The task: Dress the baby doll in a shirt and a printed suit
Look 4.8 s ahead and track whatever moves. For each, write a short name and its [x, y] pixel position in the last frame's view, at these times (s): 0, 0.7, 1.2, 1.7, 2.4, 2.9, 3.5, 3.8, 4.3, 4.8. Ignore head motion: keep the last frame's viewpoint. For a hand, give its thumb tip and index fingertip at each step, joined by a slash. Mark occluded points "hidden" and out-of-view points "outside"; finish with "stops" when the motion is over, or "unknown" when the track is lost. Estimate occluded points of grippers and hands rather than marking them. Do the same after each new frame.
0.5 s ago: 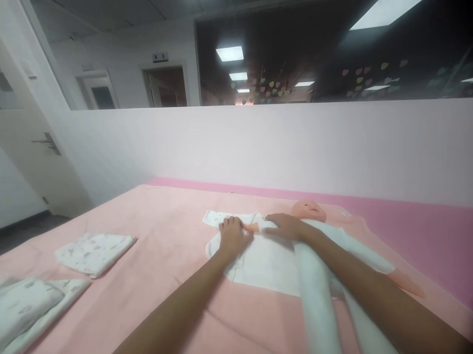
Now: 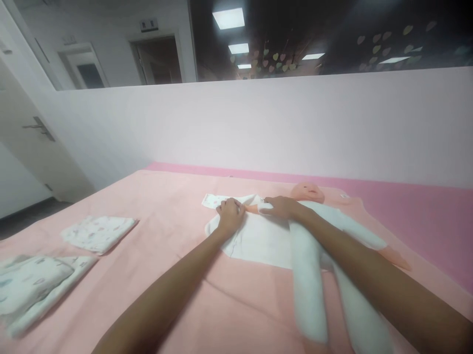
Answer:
white printed baby shirt: [264, 236] [265, 235] [264, 234] [262, 239] [261, 235] [269, 234] [279, 233] stops
baby doll with white cloth body: [316, 224] [311, 230] [308, 228] [270, 215] [258, 220] [253, 218] [253, 215] [252, 216] [244, 218] [246, 216]
left hand: [241, 206]/[240, 208] [243, 206]/[242, 207] [242, 205]/[241, 207] [239, 197]/[239, 197] [211, 189]/[208, 192] unknown
right hand: [259, 211]/[263, 205] [328, 205]/[327, 205] [326, 222]/[327, 225] [292, 208]/[291, 204] [270, 221]/[263, 203] [267, 225]/[265, 207] [306, 230]/[305, 216] [329, 232]/[320, 225] [321, 237]/[317, 230] [294, 217]/[297, 218]

